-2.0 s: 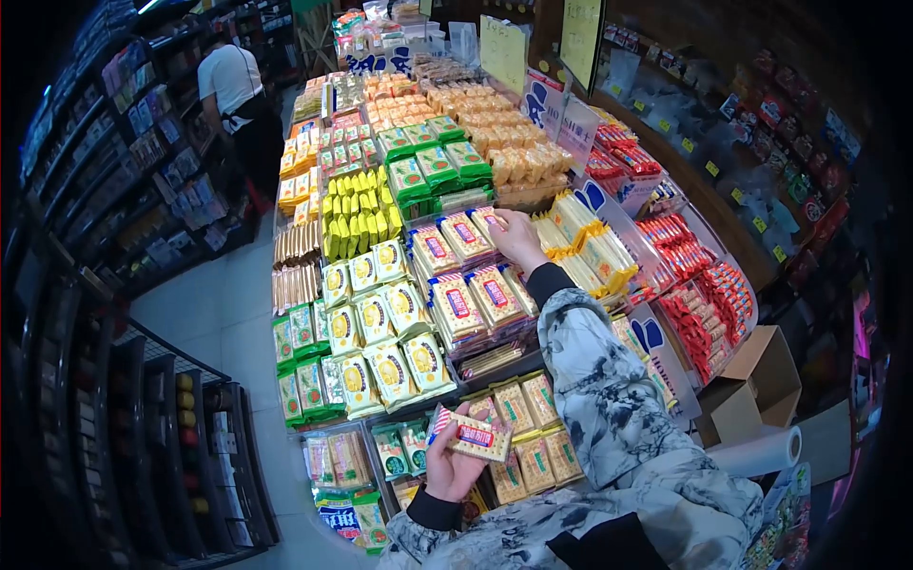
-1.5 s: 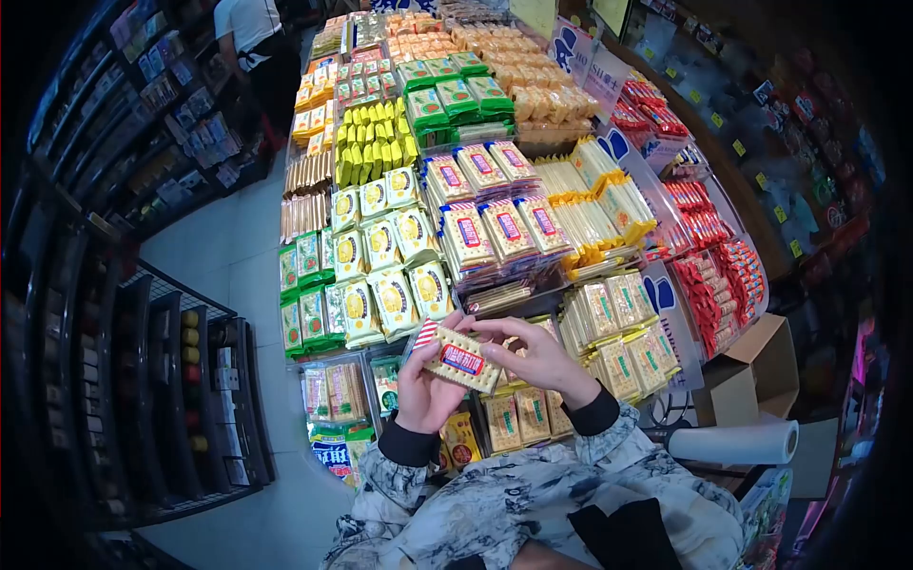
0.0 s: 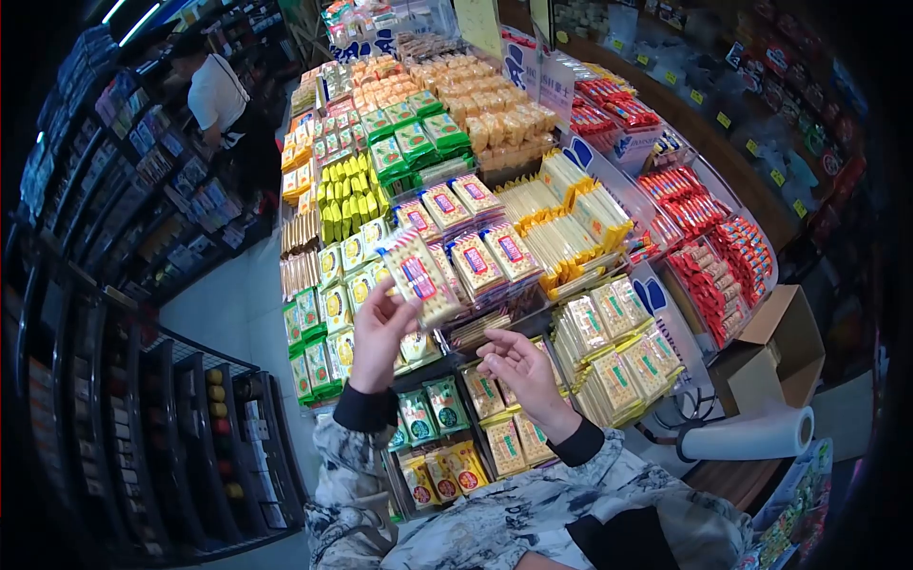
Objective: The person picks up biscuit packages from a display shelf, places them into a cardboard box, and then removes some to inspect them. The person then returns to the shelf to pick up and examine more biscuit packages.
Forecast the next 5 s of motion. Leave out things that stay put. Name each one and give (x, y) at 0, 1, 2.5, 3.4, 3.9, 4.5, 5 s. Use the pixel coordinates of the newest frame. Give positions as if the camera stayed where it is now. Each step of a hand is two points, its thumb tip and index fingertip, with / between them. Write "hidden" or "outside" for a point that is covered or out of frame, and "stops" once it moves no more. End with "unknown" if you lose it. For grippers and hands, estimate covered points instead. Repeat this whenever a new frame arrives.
cracker pack with pink and blue label: (418, 278) (414, 216) stops
left hand: (415, 301)/(406, 278) (409, 220)/(406, 217) (401, 237)/(384, 225) (437, 287)/(417, 264) (441, 288)/(426, 270) (434, 302)/(418, 279) (511, 493)/(507, 470)
right hand: (491, 360)/(489, 332) (505, 395)/(500, 383) (505, 401)/(500, 389) (510, 418)/(506, 406) (507, 418)/(503, 408) (507, 421)/(503, 411) (511, 452)/(508, 440)

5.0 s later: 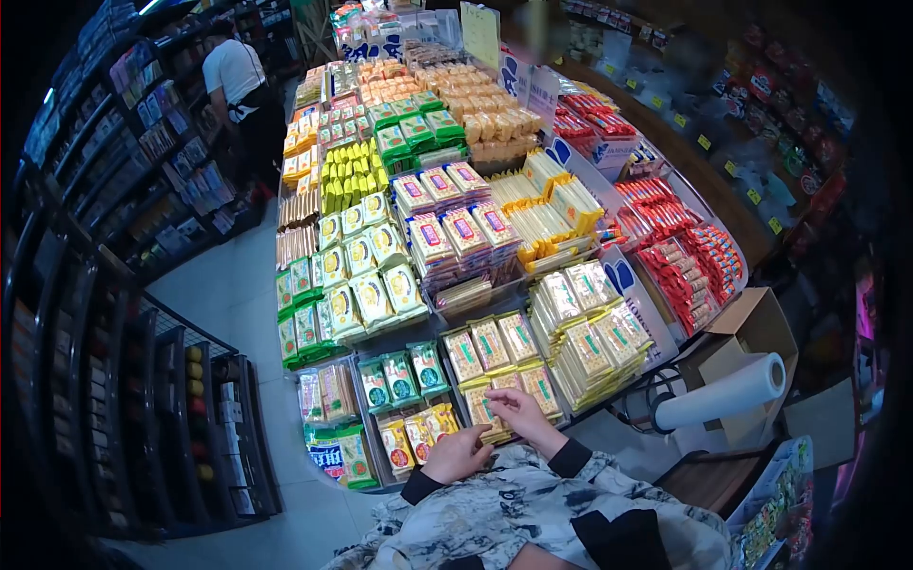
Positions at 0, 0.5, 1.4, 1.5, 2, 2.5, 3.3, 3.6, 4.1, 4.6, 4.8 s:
yellow DK pie biscuit pack: hidden hidden hidden hidden (736, 371) (736, 371) (736, 371) (736, 371) (735, 367) (746, 345) (777, 351)
left hand: (490, 446)/(486, 425) (481, 482)/(482, 462) (596, 517)/(605, 497) (625, 519)/(634, 500) (680, 521)/(688, 508) (735, 474)/(740, 468) (762, 397)/(764, 389) (770, 380)/(770, 372) (764, 372)/(763, 365) (762, 370)/(760, 362) (765, 363)/(758, 358)
right hand: (490, 407)/(487, 397) (488, 454)/(485, 443) (611, 492)/(607, 482) (637, 493)/(635, 483) (688, 501)/(688, 494) (732, 470)/(733, 462) (773, 365)/(773, 359) (742, 361)/(742, 354) (724, 375)/(731, 364) (740, 348)/(744, 334) (774, 363)/(777, 338)

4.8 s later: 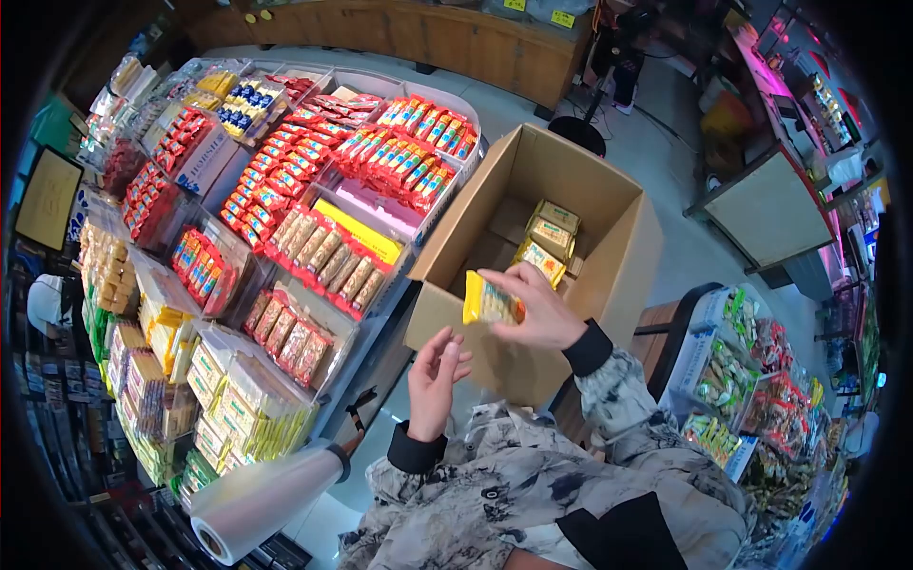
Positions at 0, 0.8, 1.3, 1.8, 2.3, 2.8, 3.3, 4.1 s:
yellow DK pie biscuit pack: (495, 301) (437, 494) (451, 503) (427, 524) (362, 545) (260, 533) (207, 510) (137, 456)
left hand: (454, 350)/(452, 331) (393, 485)/(400, 471) (405, 493)/(412, 487) (385, 524)/(389, 519) (333, 543)/(334, 537) (239, 523)/(241, 520) (190, 498)/(192, 494) (133, 456)/(127, 451)
right hand: (498, 325)/(488, 272) (490, 491)/(490, 470) (506, 495)/(503, 490) (468, 502)/(468, 499) (392, 537)/(391, 528) (282, 534)/(282, 526) (224, 512)/(224, 504) (161, 458)/(149, 461)

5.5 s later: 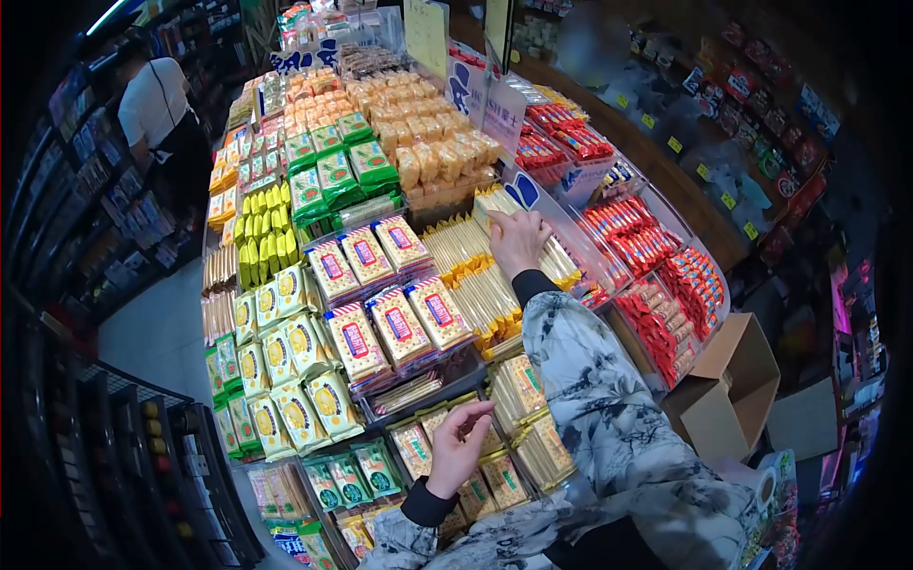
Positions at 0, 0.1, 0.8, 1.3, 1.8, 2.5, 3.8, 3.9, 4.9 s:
yellow DK pie biscuit pack: (728, 409) (728, 409) (728, 409) (728, 409) (728, 409) (728, 409) (710, 399) (709, 400) (752, 396)
left hand: (487, 419)/(490, 403) (486, 419)/(489, 404) (490, 430)/(492, 415) (515, 503)/(517, 492) (572, 563)/(575, 550) (694, 537)/(692, 528) (716, 400)/(721, 396) (715, 400)/(719, 396) (756, 396)/(754, 391)
right hand: (495, 229)/(491, 216) (494, 230)/(490, 219) (482, 244)/(484, 232) (536, 458)/(535, 450) (601, 558)/(600, 551) (719, 521)/(719, 516) (755, 428)/(756, 423) (755, 428)/(756, 423) (774, 438)/(775, 434)

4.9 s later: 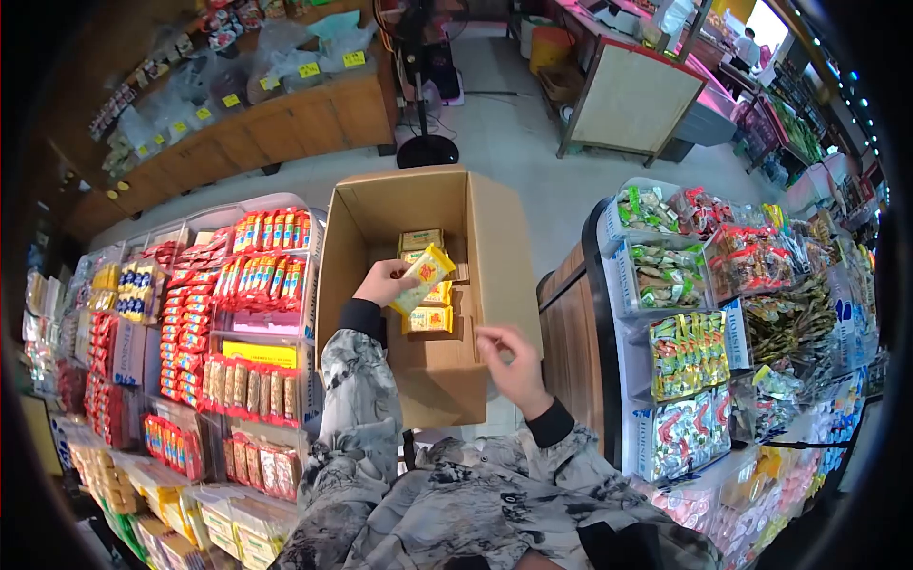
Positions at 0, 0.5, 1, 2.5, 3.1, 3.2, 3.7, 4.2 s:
yellow DK pie biscuit pack: (422, 279) (544, 500) outside outside outside outside (142, 542) (136, 511)
left hand: (415, 286)/(412, 278) (525, 466)/(528, 445) (452, 566)/(454, 554) outside outside outside outside outside
right hand: (479, 346)/(476, 336) (570, 428)/(551, 420) (540, 523)/(527, 514) outside outside outside (145, 532)/(140, 529) (144, 507)/(139, 505)

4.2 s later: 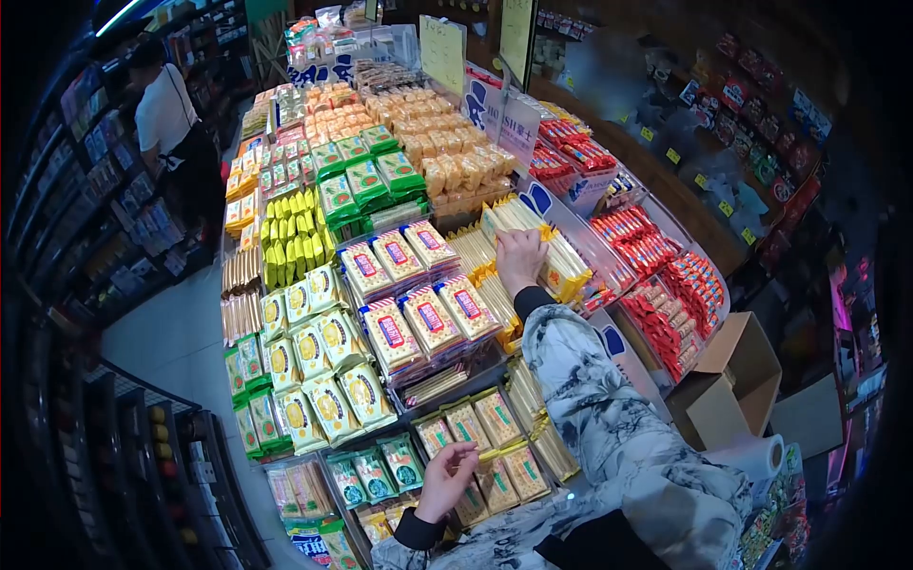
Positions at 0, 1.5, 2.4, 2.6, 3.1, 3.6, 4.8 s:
left hand: (475, 455)/(475, 444) (536, 517)/(536, 503) (566, 361)/(553, 339) (547, 309)/(524, 286) (521, 259)/(487, 229) (520, 256)/(489, 222) (515, 252)/(489, 217)
right hand: (501, 242)/(498, 233) (554, 494)/(554, 485) (628, 536)/(624, 531) (627, 532)/(622, 525) (628, 509)/(625, 502) (625, 503)/(619, 495) (622, 501)/(615, 494)

